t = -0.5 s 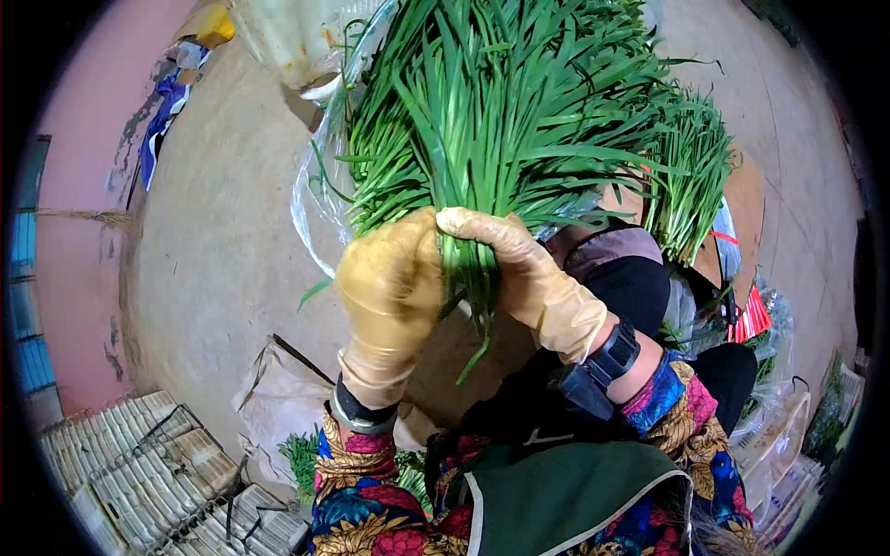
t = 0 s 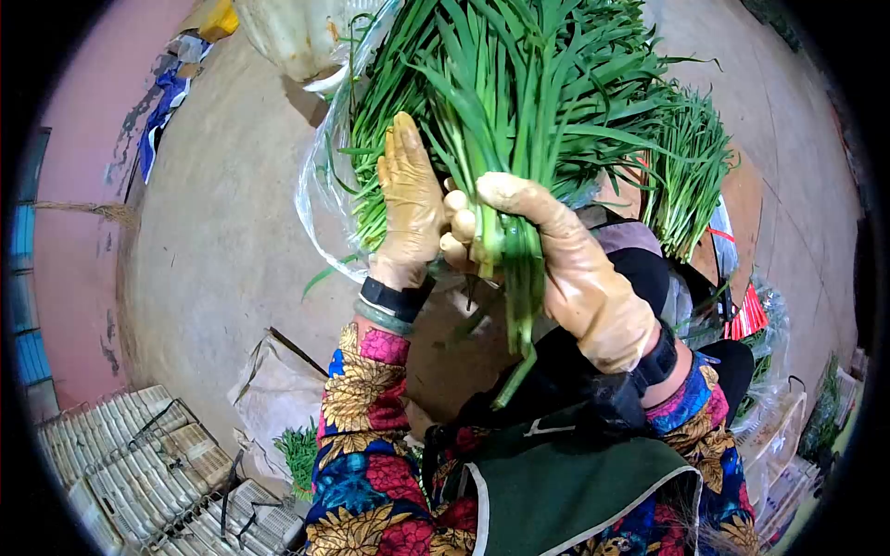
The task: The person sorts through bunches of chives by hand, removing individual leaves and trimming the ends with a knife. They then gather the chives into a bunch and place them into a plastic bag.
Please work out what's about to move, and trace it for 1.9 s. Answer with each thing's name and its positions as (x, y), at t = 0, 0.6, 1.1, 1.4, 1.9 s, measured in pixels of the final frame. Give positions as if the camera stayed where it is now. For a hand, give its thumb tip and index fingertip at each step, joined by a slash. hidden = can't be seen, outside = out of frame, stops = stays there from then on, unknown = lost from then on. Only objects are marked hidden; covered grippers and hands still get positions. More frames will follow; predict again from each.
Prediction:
handful of long green chives: (501, 146) (855, 256) (821, 242) (777, 245) (755, 259)
left hand: (468, 187)/(408, 121) (477, 184)/(412, 114) (760, 343)/(758, 276) (767, 308)/(761, 268) (747, 311)/(748, 297)
right hand: (497, 184)/(467, 194) (844, 346)/(809, 244) (785, 346)/(777, 319) (723, 375)/(726, 349) (703, 394)/(707, 351)

